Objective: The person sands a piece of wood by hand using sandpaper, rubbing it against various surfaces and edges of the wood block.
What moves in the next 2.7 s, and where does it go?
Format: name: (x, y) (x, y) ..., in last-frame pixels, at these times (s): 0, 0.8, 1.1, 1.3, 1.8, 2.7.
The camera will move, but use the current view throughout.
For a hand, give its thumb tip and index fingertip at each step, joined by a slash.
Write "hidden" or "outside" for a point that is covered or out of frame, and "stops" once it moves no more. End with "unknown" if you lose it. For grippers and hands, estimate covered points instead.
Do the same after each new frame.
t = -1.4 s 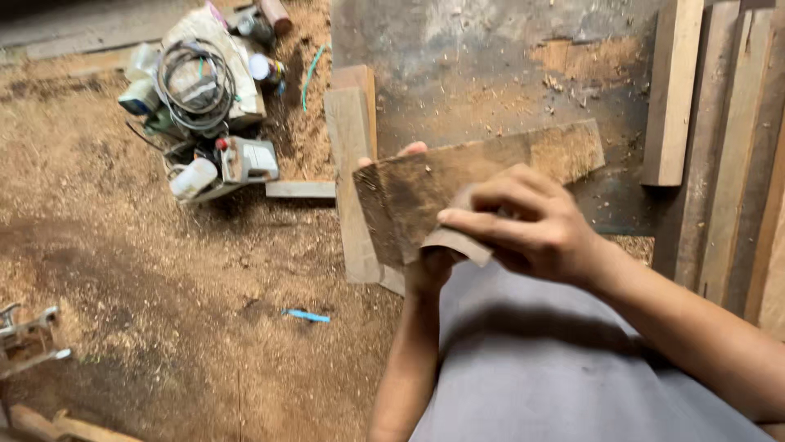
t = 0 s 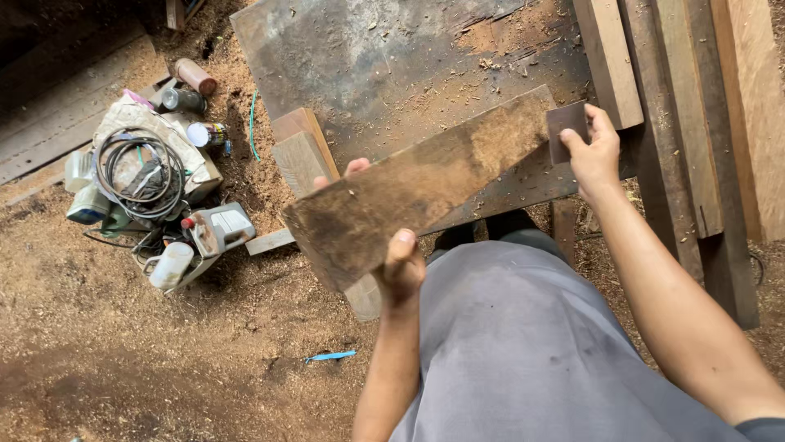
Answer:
weathered wooden plank: (423, 184) (535, 143) (540, 149) (561, 135) (545, 151) (549, 140)
brown sandpaper piece: (565, 129) (629, 138) (587, 195) (502, 169) (486, 133) (478, 159)
left hand: (408, 232)/(324, 178) (416, 195)/(418, 185) (424, 200)/(427, 188) (426, 198)/(429, 192) (426, 210)/(430, 202) (463, 213)/(456, 214)
right hand: (566, 136)/(572, 119) (636, 129)/(629, 131) (587, 180)/(586, 176) (511, 160)/(515, 148) (482, 121)/(495, 125) (483, 151)/(492, 141)

